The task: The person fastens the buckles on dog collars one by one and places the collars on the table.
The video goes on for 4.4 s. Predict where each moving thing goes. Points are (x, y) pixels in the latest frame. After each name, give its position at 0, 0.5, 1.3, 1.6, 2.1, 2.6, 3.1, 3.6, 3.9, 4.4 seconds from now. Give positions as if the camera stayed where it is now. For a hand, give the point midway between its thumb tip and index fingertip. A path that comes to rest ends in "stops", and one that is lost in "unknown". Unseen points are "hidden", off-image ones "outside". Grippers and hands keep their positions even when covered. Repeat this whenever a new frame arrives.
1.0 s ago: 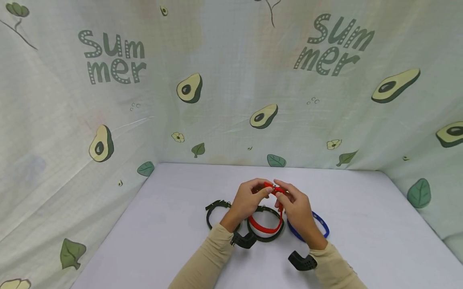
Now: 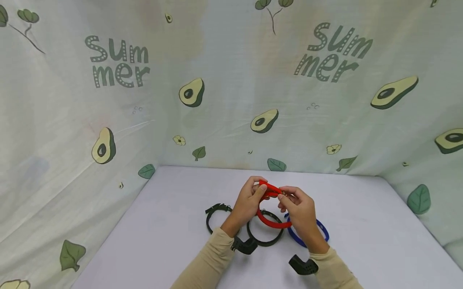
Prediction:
red dog collar: (273, 206) (274, 207) (276, 209) (275, 210) (277, 210) (277, 211) (278, 212) stops
left hand: (269, 185) (273, 186) (283, 196) (283, 196) (282, 194) (280, 194) (283, 195) (285, 198) stops

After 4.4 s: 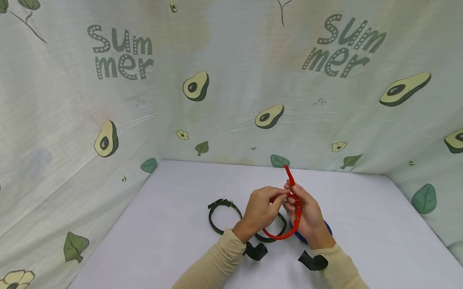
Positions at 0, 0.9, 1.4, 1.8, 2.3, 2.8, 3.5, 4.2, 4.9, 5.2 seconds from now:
red dog collar: (282, 214) (283, 213) (281, 212) (280, 210) (279, 209) (282, 204) (278, 207) stops

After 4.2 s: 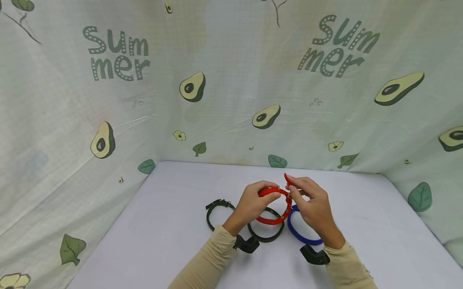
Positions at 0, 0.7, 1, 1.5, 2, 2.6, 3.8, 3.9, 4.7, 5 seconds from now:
red dog collar: (273, 206) (273, 206) (273, 205) (272, 206) (271, 205) (270, 206) (286, 216) (291, 216) (319, 219) (327, 220)
left hand: (283, 193) (283, 194) (282, 194) (283, 194) (282, 193) (279, 190) (285, 196) (289, 198) (309, 204) (315, 210)
right hand: (292, 186) (293, 193) (295, 194) (295, 195) (293, 195) (286, 194) (297, 198) (301, 200) (335, 218) (344, 221)

